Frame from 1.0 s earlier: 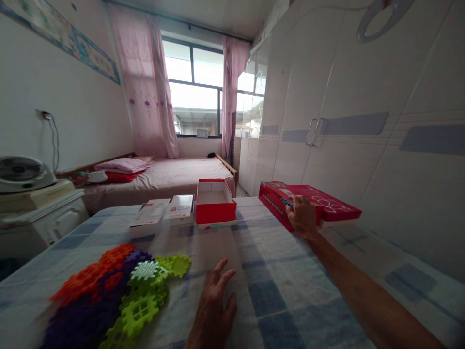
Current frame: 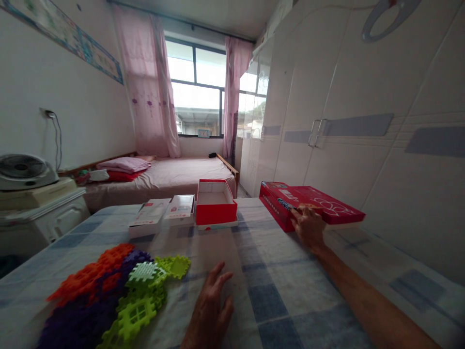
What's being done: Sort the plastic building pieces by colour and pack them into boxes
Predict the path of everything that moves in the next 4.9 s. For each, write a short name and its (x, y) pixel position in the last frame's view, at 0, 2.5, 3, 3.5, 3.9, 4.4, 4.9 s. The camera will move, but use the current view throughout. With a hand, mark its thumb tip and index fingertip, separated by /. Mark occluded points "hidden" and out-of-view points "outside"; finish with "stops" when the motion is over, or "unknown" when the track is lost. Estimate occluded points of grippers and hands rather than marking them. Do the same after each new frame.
red shoebox with hinged lid: (286, 206) (284, 262) (199, 229) (176, 214) (183, 220) (193, 236) (208, 241)
bunch of teal building pieces: hidden (289, 259) (205, 250) (159, 256) (159, 264) (162, 275) (156, 281)
left hand: (226, 300)/(233, 276) (206, 305)/(217, 289) (165, 294)/(171, 292) (157, 285)/(165, 280) (169, 284)/(171, 285) (182, 283)/(196, 275) (180, 287)/(193, 279)

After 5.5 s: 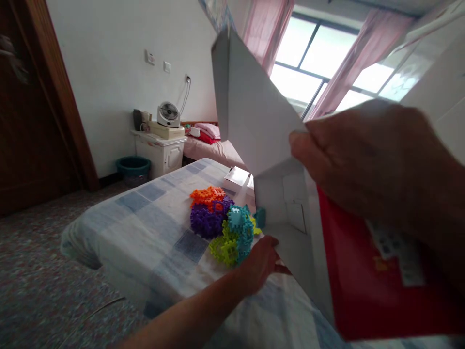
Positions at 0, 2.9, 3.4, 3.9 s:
magenta box lid with flower print: hidden hidden outside (403, 218)

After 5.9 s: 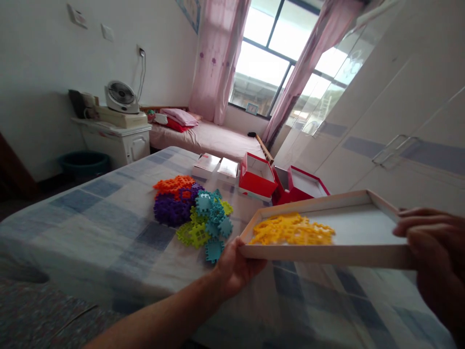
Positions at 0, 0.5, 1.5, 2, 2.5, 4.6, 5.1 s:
shallow pale cardboard tray: (327, 233) (271, 177) (281, 178) (378, 278) (403, 276) (356, 238) (356, 238)
bunch of yellow building pieces: (292, 232) (235, 197) (215, 213) stops
left hand: (247, 242)/(258, 238) (224, 227)/(237, 221) (239, 228)/(255, 231) (264, 237)/(275, 254) (283, 255)/(278, 258) (279, 261)/(273, 263) unknown
right hand: (409, 237)/(401, 245) (286, 128)/(294, 144) (287, 133)/(305, 152) unknown

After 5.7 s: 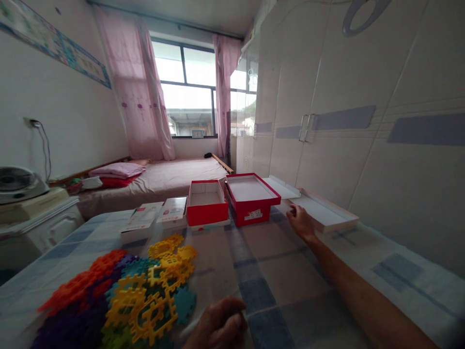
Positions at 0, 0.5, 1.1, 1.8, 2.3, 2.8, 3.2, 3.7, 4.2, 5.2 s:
bunch of teal building pieces: (147, 283) (147, 283) (147, 283) (147, 283) (167, 338) (171, 324) (172, 331) outside outside outside
bunch of yellow building pieces: (153, 288) (153, 288) (153, 288) (153, 288) (177, 266) (185, 287) (188, 286) (211, 314) (214, 311) (213, 309)
bunch of orange building pieces: (84, 281) (84, 281) (84, 281) (102, 273) (120, 275) (128, 281) (141, 280) (171, 302) (180, 297) (182, 300)
bunch of purple building pieces: (76, 320) (76, 320) (76, 320) (89, 330) (90, 339) (115, 331) (122, 331) outside outside outside
bunch of lime green building pieces: (121, 343) (121, 343) (121, 343) (121, 343) outside outside outside outside outside outside
left hand: (243, 314)/(246, 312) (246, 314)/(247, 310) (87, 278)/(98, 264) (103, 277)/(109, 261) (184, 297)/(190, 277) unknown
right hand: (288, 210)/(289, 206) (317, 225)/(314, 227) (252, 249)/(250, 233) outside/(163, 287) (182, 330)/(185, 272) (199, 281)/(205, 246) (198, 283)/(205, 245) (218, 248)/(221, 236) (218, 248)/(221, 238) (229, 240)/(229, 232)

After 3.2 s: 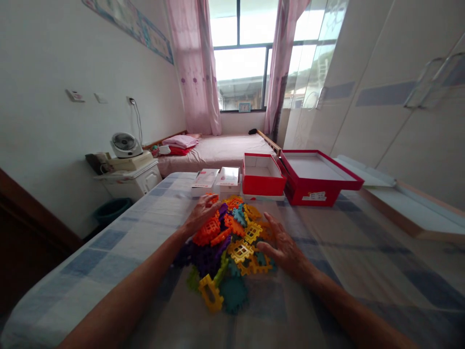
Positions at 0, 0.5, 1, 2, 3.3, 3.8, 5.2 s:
bunch of teal building pieces: (235, 269) (238, 294) (237, 296) (242, 290) (235, 298) (235, 297) (273, 291)
bunch of yellow building pieces: (246, 242) (267, 271) (266, 269) (270, 268) (279, 263) (280, 262) (290, 270)
bunch of orange building pieces: (214, 225) (237, 249) (239, 248) (246, 251) (276, 232) (277, 229) (272, 226)
bunch of purple building pieces: (203, 255) (206, 269) (210, 271) (210, 273) (242, 255) (251, 255) (265, 253)
bunch of lime green building pieces: (206, 275) (218, 300) (214, 302) (218, 299) (238, 286) (220, 278) (223, 248)
left hand: (220, 202)/(219, 197) (267, 221)/(268, 213) (235, 198)/(233, 195) (230, 213)/(233, 205) (245, 261)/(243, 233) (230, 240)/(221, 218) (265, 299)/(265, 240)
right hand: (259, 242)/(264, 213) (280, 219)/(278, 209) (280, 219)/(278, 211) (291, 214)/(288, 207) (304, 209)/(297, 204) (296, 229)/(291, 215) (292, 231)/(288, 215)

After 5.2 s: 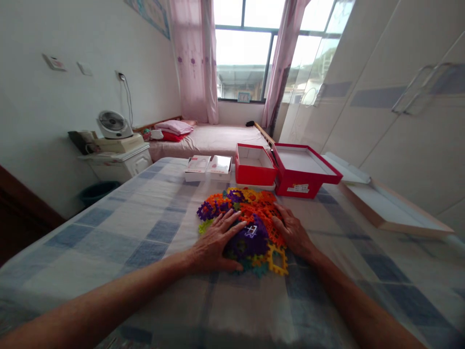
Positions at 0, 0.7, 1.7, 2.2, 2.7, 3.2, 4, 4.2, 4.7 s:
bunch of teal building pieces: (251, 267) (274, 279) (282, 294) (282, 294) (282, 294) (282, 294) (273, 283) (281, 283) (281, 283)
bunch of yellow building pieces: (267, 250) (275, 249) (280, 261) (286, 265) (285, 265) (285, 266) (283, 255) stops
bunch of orange building pieces: (256, 211) (261, 209) (270, 222) (275, 220) (278, 222) (278, 223) (284, 215) stops
bunch of purple building pieces: (247, 235) (257, 243) (258, 260) (262, 262) (264, 260) (263, 262) (265, 234) (266, 234) (270, 233)
bunch of lime green building pieces: (209, 230) (227, 235) (235, 246) (241, 254) (239, 255) (238, 255) (245, 256) (245, 259) (255, 244)
left hand: (242, 271)/(248, 222) (239, 188)/(239, 187) (213, 199)/(213, 197) (263, 202)/(263, 198) (278, 196)/(273, 198) (280, 199)/(276, 199) (276, 234)/(275, 206) (262, 253)/(267, 215) (267, 261)/(276, 231)
right hand: (274, 217)/(272, 203) (284, 210)/(280, 201) (300, 204)/(292, 200) (303, 203)/(295, 199) (310, 211)/(306, 207) (306, 211)/(302, 207) (300, 215)/(292, 206) (300, 214)/(293, 207) (299, 217)/(290, 210)

